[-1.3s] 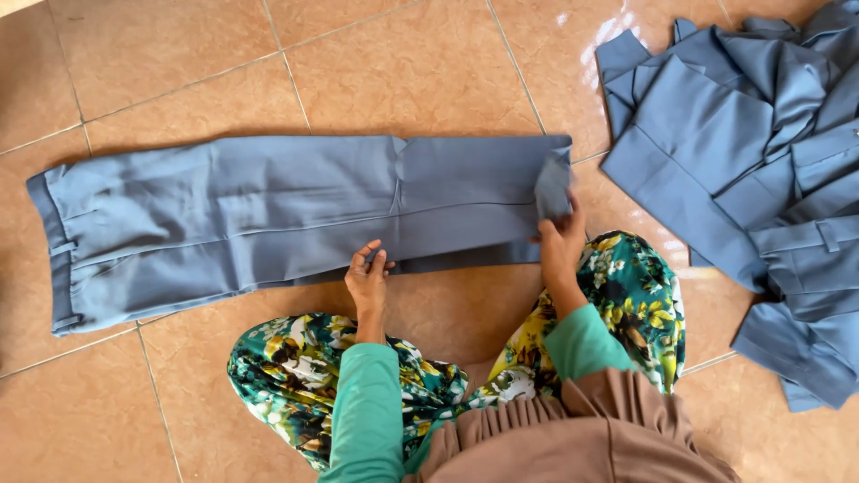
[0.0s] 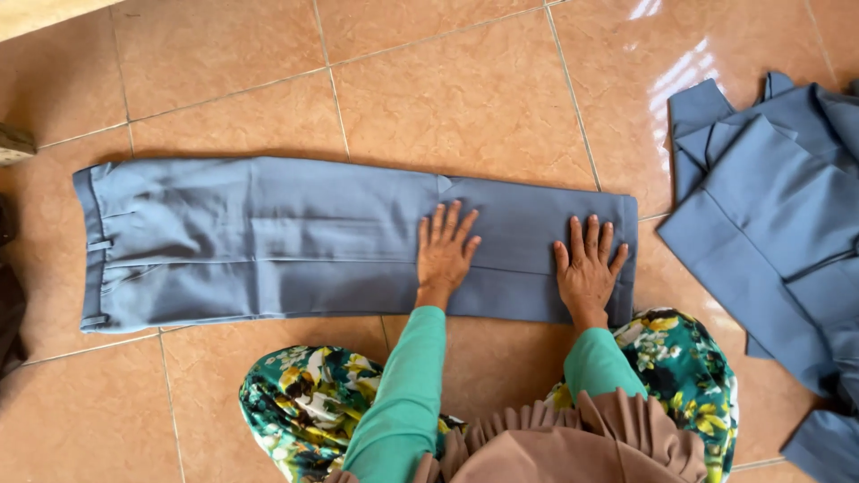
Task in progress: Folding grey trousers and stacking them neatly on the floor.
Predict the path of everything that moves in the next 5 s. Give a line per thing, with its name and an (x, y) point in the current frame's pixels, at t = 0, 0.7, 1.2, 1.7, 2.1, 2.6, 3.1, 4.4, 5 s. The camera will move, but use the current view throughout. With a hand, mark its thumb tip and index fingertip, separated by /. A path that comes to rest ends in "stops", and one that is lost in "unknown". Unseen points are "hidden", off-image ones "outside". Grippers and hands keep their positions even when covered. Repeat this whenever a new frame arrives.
grey trousers: (342, 241) (342, 241) (342, 241) (342, 241) (342, 241) (342, 241) (342, 243) (361, 256) (365, 259)
left hand: (477, 238)/(475, 211) (474, 199)/(469, 176) (502, 254)/(493, 225) (388, 252)/(351, 242) (495, 219)/(492, 193) (474, 258)/(454, 231) (462, 289)/(445, 263) (392, 263)/(389, 280) (392, 296)/(381, 289)
right hand: (557, 244)/(576, 219) (559, 245)/(577, 219) (557, 244)/(577, 219) (558, 243)/(577, 219) (559, 242)/(577, 218) (588, 232)/(600, 211) (602, 261)/(630, 254) (450, 296)/(457, 265) (531, 286)/(533, 265)

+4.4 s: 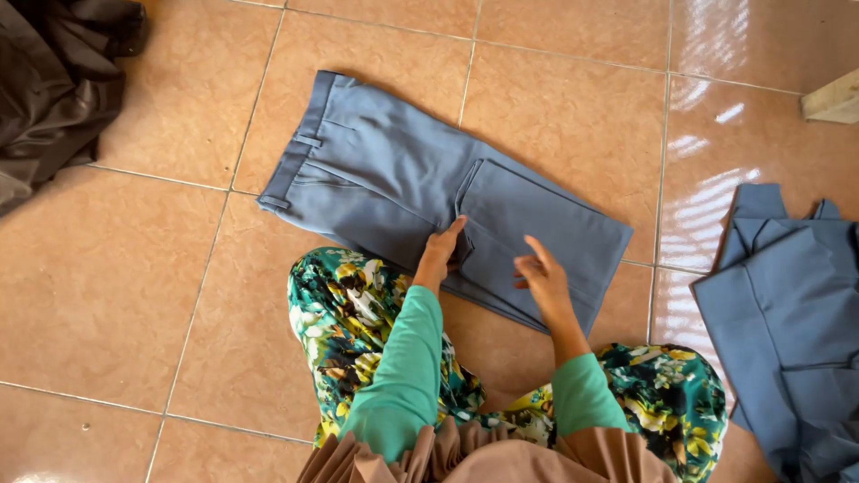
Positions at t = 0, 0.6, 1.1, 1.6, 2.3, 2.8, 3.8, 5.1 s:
grey trousers: (447, 197) (445, 204) (457, 213) (467, 209) (467, 209) (467, 209) (623, 235) (524, 219)
left hand: (466, 217)/(444, 238) (444, 251)/(434, 242) (471, 260)/(473, 222) (479, 238)/(470, 212) (495, 203)/(488, 175) (498, 231)/(487, 204) (601, 291)/(592, 263) (411, 249)/(392, 232)
right hand: (515, 260)/(528, 238) (571, 289)/(581, 272) (593, 280)/(598, 259) (598, 271)/(621, 259) (603, 228)/(625, 212) (606, 236)/(634, 215) (737, 252)/(758, 219) (515, 199)/(547, 180)

